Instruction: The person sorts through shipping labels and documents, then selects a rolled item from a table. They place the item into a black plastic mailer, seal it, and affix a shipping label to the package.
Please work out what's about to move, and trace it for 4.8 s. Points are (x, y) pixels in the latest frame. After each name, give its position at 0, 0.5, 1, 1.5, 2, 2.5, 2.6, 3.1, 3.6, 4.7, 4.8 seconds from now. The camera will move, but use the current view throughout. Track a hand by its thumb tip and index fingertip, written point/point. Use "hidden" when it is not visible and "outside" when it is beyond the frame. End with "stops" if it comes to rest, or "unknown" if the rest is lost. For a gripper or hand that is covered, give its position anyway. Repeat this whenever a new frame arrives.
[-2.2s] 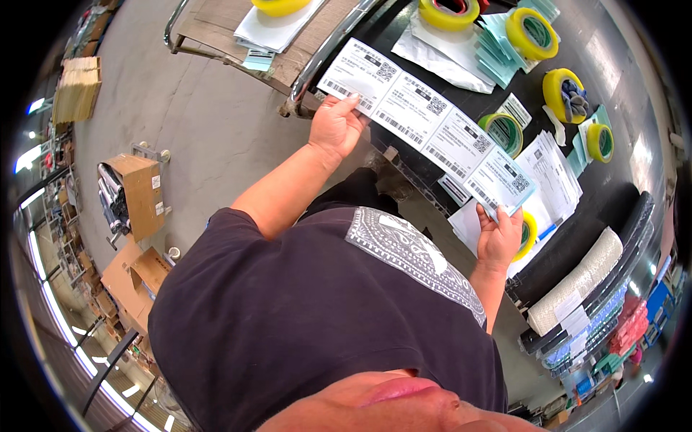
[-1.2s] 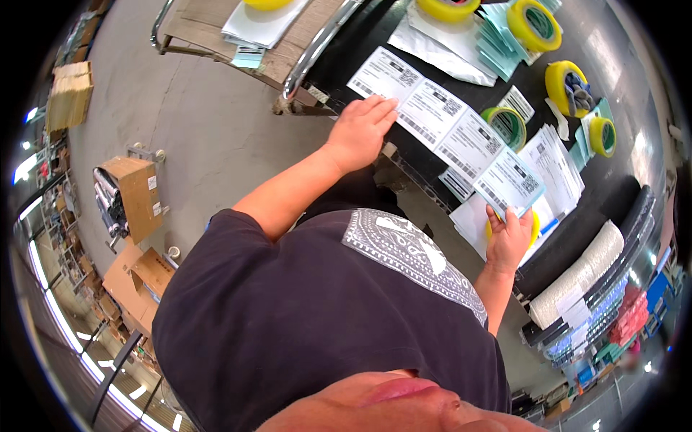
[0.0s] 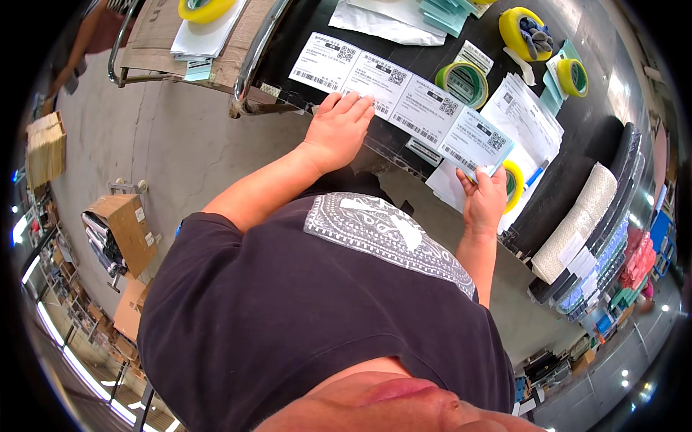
strip of shipping labels on blue backing: (401, 97) (404, 99) (404, 99) (387, 97) (382, 96) (382, 97) (383, 97) (382, 97) (381, 97) (374, 92) (373, 91)
white shipping label with QR code: (476, 143) (476, 144) (476, 143) (454, 146) (448, 145) (447, 145) (448, 145) (447, 144) (446, 144) (416, 115) (413, 112)
left hand: (364, 127)/(373, 110) (381, 145)/(400, 131) (383, 142)/(400, 131) (370, 144)/(383, 127) (367, 145)/(382, 127) (368, 145)/(381, 128) (367, 145)/(380, 128) (366, 145)/(380, 128) (364, 145)/(377, 128) (414, 153)/(406, 95) (411, 150)/(403, 94)
right hand: (481, 168)/(485, 152) (481, 168)/(484, 151) (480, 169)/(483, 153) (459, 169)/(465, 151) (459, 174)/(481, 153) (459, 170)/(475, 153) (458, 171)/(475, 153) (458, 172)/(474, 154) (457, 173)/(473, 153) (429, 157)/(448, 135) (429, 156)/(446, 135)

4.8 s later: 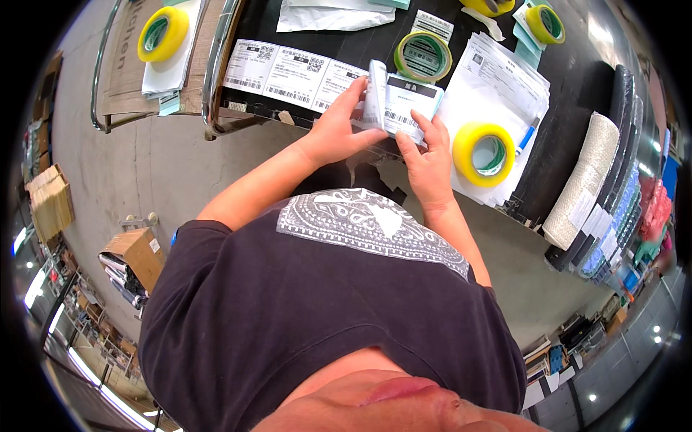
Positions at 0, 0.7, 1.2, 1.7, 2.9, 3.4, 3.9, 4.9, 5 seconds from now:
strip of shipping labels on blue backing: (328, 84) (332, 80) (326, 78) (334, 85) (322, 92) (322, 95) (320, 90) (307, 91) (310, 92)
white shipping label with QR code: (374, 95) (351, 88) (351, 88) (351, 88) (349, 99) (351, 102) (354, 95) (362, 94) (358, 100)
barcode label with black header: (412, 107) (408, 108) (406, 106) (407, 107) (391, 120) (391, 117) (393, 116) (387, 122) (387, 122)
left hand: (380, 134)/(362, 79) (321, 101)/(326, 76) (328, 117)/(339, 104) (317, 93)/(331, 77) (386, 79)/(387, 79) (392, 76)/(388, 79) (378, 74)/(373, 74) (363, 80)/(381, 53) (367, 79)/(385, 55)
right hand: (400, 137)/(416, 111) (411, 139)/(419, 115) (410, 138)/(418, 114) (412, 139)/(421, 118) (399, 85)/(403, 84) (401, 81)/(405, 81) (405, 82)/(410, 81) (374, 85)/(386, 43) (379, 84)/(388, 40)

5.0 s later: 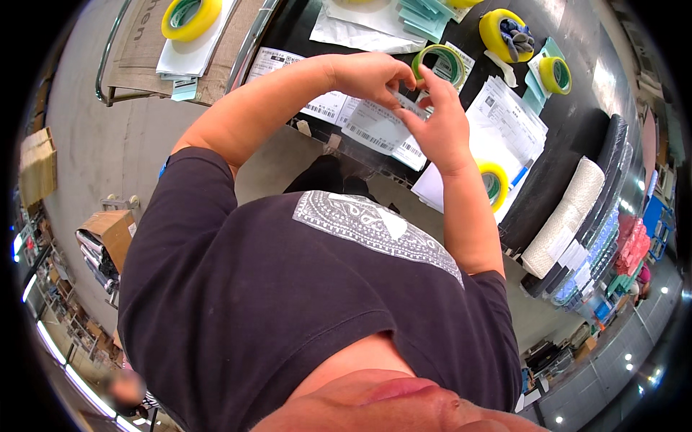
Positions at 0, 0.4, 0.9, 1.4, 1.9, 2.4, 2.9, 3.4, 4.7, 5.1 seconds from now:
strip of shipping labels on blue backing: (335, 108) (340, 107) (345, 109) (349, 116) (345, 109) (343, 109) (340, 109) (336, 109) (349, 97) (348, 97)
white shipping label with QR code: (378, 124) (413, 139) (418, 143) (418, 151) (417, 148) (417, 152) (420, 147) (461, 178) (499, 136) (499, 136)
left hand: (391, 106)/(410, 85) (399, 103)/(408, 100) (415, 107)/(413, 108) (413, 111)/(415, 107) (400, 120)/(405, 109) (384, 119)/(396, 108) (368, 110)/(380, 105) (340, 84)/(355, 98) (381, 144)/(380, 116) (370, 138)/(380, 113)
right hand: (402, 113)/(419, 74) (441, 128)/(438, 104) (426, 109)/(424, 114) (425, 112)/(421, 116) (418, 117)/(418, 126) (419, 132)/(421, 130) (429, 142)/(432, 142) (476, 177)/(474, 171) (457, 140)/(461, 118) (417, 160)/(428, 112)

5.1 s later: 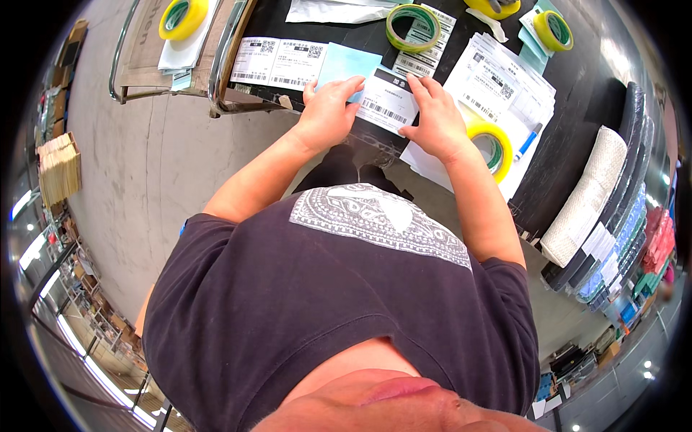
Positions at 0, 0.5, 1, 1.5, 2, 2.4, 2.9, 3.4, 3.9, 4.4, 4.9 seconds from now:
strip of shipping labels on blue backing: (327, 68) (328, 63) (375, 97) (372, 98) (370, 97) (362, 91) (346, 79) (329, 69) (340, 68) (346, 64) (331, 63)
barcode label with black header: (388, 100) (393, 102) (343, 75) (320, 88) (320, 82) (314, 79) (309, 75) (264, 91) (347, 129) (341, 125) (326, 130)
left hand: (354, 107)/(361, 81) (372, 115)/(373, 75) (321, 61)/(326, 60) (348, 61)/(346, 61) (348, 57)/(346, 51) (327, 61)/(314, 55) (302, 74)/(300, 60) (251, 94)/(256, 85) (334, 120)/(336, 119) (326, 124)/(329, 119) (311, 125)/(312, 118)
right hand: (407, 128)/(413, 76) (402, 119)/(410, 82) (389, 66)/(385, 59) (363, 62)/(363, 61) (363, 55)/(364, 61) (360, 58)/(363, 57) (356, 60)/(356, 55) (377, 53)/(374, 56) (399, 115)/(415, 82) (393, 120)/(409, 85) (383, 102)/(379, 91)

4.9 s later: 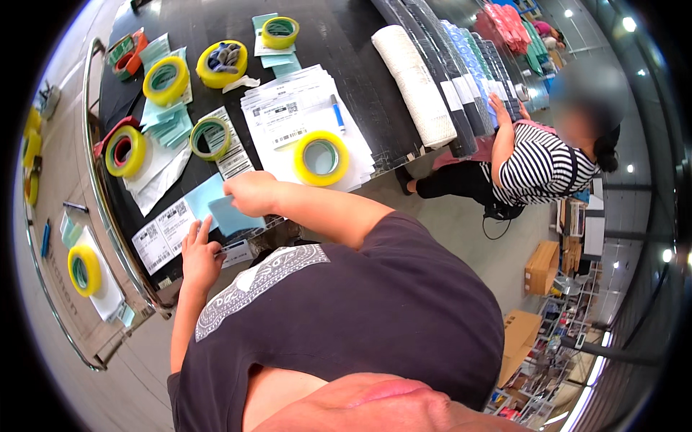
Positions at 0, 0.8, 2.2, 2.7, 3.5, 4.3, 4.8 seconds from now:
barcode label with black header: (232, 253) (287, 225) (458, 189) (494, 204) (533, 248) (537, 197) (535, 159)
left hand: (221, 259)/(218, 255) (275, 230)/(267, 226) (455, 183)/(449, 179) (496, 200)/(492, 198) (539, 231)/(535, 224) (528, 157)/(524, 151) (507, 118)/(504, 115)
right hand: (240, 201)/(233, 197) (295, 231)/(283, 204) (470, 194)/(469, 182) (498, 213)/(495, 207) (536, 249)/(535, 245) (539, 199)/(538, 198) (536, 160)/(536, 157)

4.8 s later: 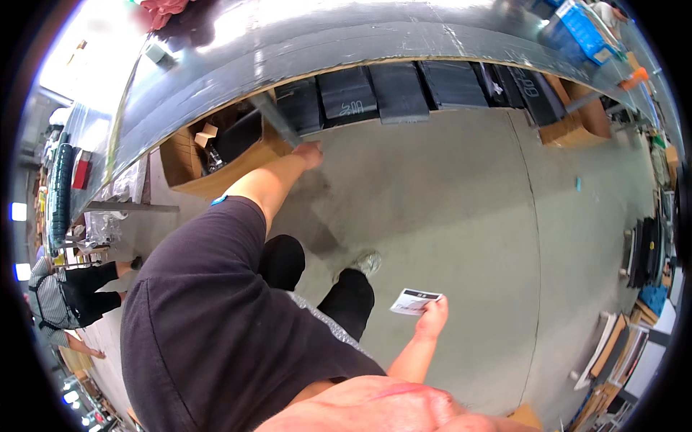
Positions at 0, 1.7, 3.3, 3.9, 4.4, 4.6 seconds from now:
barcode label with black header: (415, 302) (397, 194) (77, 336) (70, 316) hidden (31, 203)
black plastic mailer bag: (347, 94) (383, 139) (76, 374) (53, 331) hidden (39, 197)
left hand: (321, 155)/(318, 149) (337, 96)/(339, 82) unknown
right hand: (427, 305)/(427, 295) (394, 159)/(401, 145) (77, 353)/(81, 351) (69, 329)/(73, 329) unknown

